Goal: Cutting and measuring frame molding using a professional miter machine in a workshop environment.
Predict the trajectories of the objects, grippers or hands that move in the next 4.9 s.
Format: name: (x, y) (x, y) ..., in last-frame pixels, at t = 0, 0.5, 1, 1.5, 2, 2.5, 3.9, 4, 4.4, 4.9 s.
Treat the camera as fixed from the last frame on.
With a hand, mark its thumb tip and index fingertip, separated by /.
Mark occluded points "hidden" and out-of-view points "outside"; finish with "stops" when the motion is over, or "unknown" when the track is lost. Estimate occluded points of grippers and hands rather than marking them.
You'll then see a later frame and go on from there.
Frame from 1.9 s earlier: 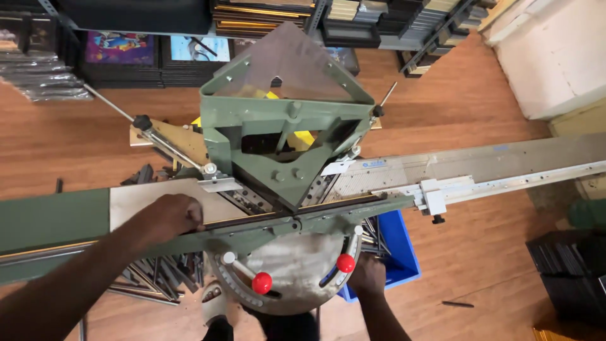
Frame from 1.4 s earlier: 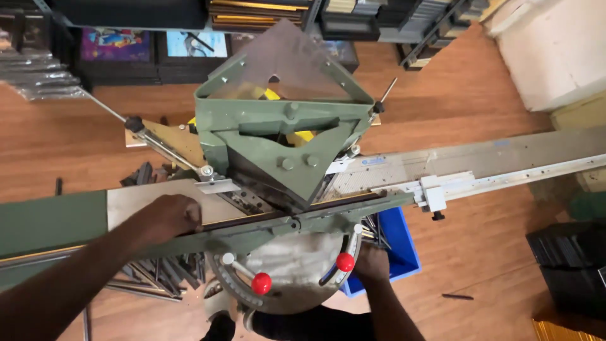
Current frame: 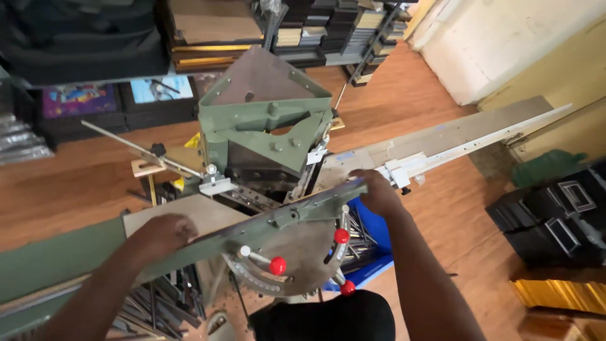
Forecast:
long dark molding strip with gold edge: (180, 246) (193, 243) (226, 228) (228, 237) (218, 239) (219, 241) (221, 239) (220, 234) (202, 241) (185, 246)
short dark molding piece: (327, 190) (398, 167) (398, 235) hidden hidden hidden hidden hidden hidden hidden
miter machine lever with red knob: (347, 287) (347, 287) (347, 287) (347, 291) (366, 259) (364, 261) (368, 241) (367, 237) (362, 264) (355, 279)
green triangular miter cutter head: (267, 131) (267, 131) (267, 131) (267, 131) (270, 143) (272, 149) (275, 146) (274, 144) (272, 138) (264, 133)
left hand: (187, 240)/(192, 235) (201, 239)/(201, 235) (218, 231)/(223, 227) (214, 239)/(211, 239) (215, 240)/(211, 241) (212, 237)/(212, 238) (213, 236)/(211, 236) (213, 238)/(212, 238) (217, 236)/(212, 233) (194, 241)/(196, 238)
right hand: (359, 190)/(355, 173) (389, 196)/(393, 194) (381, 263)/(395, 260) (327, 281)/(338, 269) (348, 255)/(356, 254) (348, 252)/(354, 250) (350, 242)/(355, 236) (350, 240)/(355, 232) (347, 254)/(355, 251) (370, 203)/(366, 190)

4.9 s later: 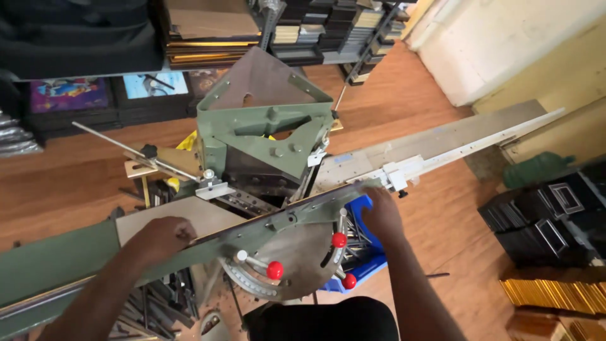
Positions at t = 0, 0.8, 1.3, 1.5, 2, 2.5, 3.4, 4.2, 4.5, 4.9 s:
long dark molding strip with gold edge: (180, 247) (216, 237) (208, 245) (212, 242) (207, 245) (207, 246) (209, 240) (202, 248) (188, 250) (179, 251)
short dark molding piece: (327, 192) (421, 239) hidden hidden hidden hidden hidden hidden hidden hidden
miter machine lever with red knob: (348, 281) (348, 281) (348, 281) (344, 288) (356, 271) (353, 274) (356, 261) (359, 260) (344, 294) (343, 302)
green triangular miter cutter head: (267, 134) (267, 134) (267, 134) (267, 134) (268, 145) (265, 151) (263, 147) (264, 162) (262, 147) (262, 135)
left hand: (189, 242)/(191, 240) (246, 224)/(252, 219) (185, 252)/(184, 250) (195, 248)/(195, 246) (203, 244)/(202, 244) (203, 244)/(199, 241) (202, 243)/(200, 243) (204, 243)/(201, 242) (201, 245)/(200, 242) (203, 237)/(201, 237)
right hand: (366, 209)/(362, 196) (381, 246)/(391, 249) (344, 273)/(349, 270) (319, 286)/(326, 269) (339, 263)/(345, 263) (336, 266)/(343, 263) (341, 258)/(346, 257) (341, 258)/(348, 254) (330, 284)/(335, 274) (370, 220)/(368, 207)

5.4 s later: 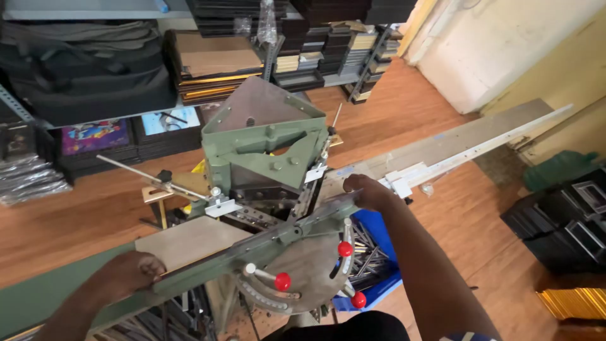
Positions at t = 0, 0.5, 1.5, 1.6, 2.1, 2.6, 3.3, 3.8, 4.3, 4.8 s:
long dark molding strip with gold edge: (161, 278) (209, 261) (219, 252) (219, 255) (216, 260) (217, 259) (217, 257) (220, 257) (197, 267) (189, 270)
short dark molding piece: (329, 203) (411, 231) hidden hidden hidden hidden hidden hidden hidden hidden
miter machine lever with red knob: (358, 299) (358, 299) (353, 292) (360, 282) (361, 278) (363, 268) (361, 272) (364, 253) (324, 328) (326, 334)
green triangular miter cutter head: (269, 150) (269, 150) (261, 154) (260, 158) (266, 171) (267, 166) (263, 162) (264, 172) (259, 154) (253, 146)
left hand: (156, 278)/(160, 278) (240, 245)/(248, 239) (218, 254)/(215, 253) (217, 255)/(215, 254) (211, 257)/(213, 258) (209, 256)/(210, 256) (211, 257)/(212, 257) (211, 254)/(212, 255) (218, 257)/(215, 256) (213, 261)/(215, 256)
right hand: (355, 201)/(348, 195) (384, 251)/(390, 256) (336, 282)/(343, 279) (344, 274)/(349, 274) (344, 270)/(349, 269) (349, 263)/(354, 263) (346, 265)/(352, 266) (349, 253)/(353, 247) (317, 309)/(326, 298) (360, 214)/(356, 206)

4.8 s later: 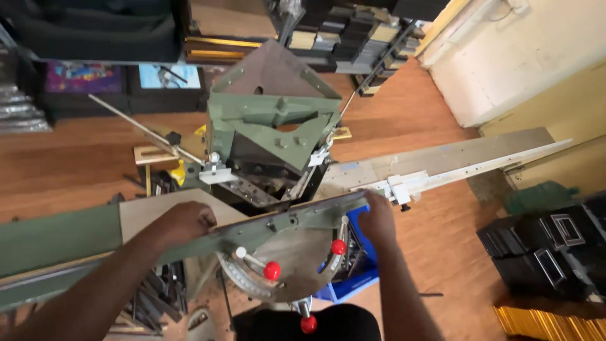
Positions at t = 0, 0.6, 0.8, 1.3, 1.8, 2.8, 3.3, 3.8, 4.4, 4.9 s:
long dark molding strip with gold edge: (180, 238) (196, 235) (227, 223) (213, 234) (207, 235) (202, 240) (200, 230) (197, 232) (200, 235) (200, 236)
short dark molding piece: (327, 200) (429, 223) (388, 265) hidden hidden hidden hidden hidden hidden hidden
miter machine lever with red knob: (308, 323) (308, 323) (308, 323) (308, 323) (322, 307) (346, 280) (354, 261) (342, 277) (354, 264) (355, 251)
green triangular miter cutter head: (275, 125) (275, 125) (275, 125) (275, 125) (274, 132) (273, 146) (279, 139) (271, 139) (277, 146) (278, 145)
left hand: (206, 233)/(208, 228) (225, 223)/(225, 221) (259, 211)/(269, 208) (180, 241)/(180, 242) (193, 240)/(193, 239) (191, 237)/(192, 236) stops
right hand: (360, 212)/(358, 203) (376, 219)/(380, 224) (363, 261)/(365, 271) (312, 298)/(311, 294) unknown

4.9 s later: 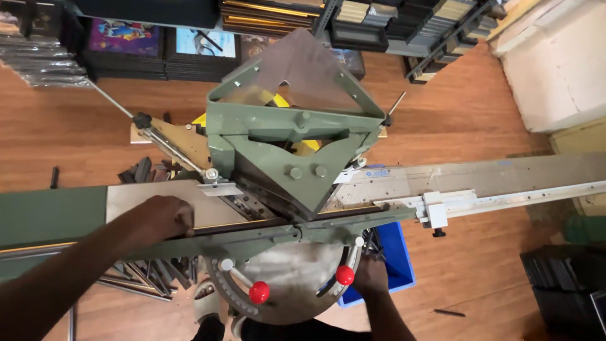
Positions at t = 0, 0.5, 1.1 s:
miter machine lever with red knob: (369, 273) (370, 273) (312, 335)
green triangular miter cutter head: (298, 142) (296, 145) (295, 116)
right hand: (349, 267)/(354, 262) (350, 264)/(356, 261) (328, 305)/(336, 300)

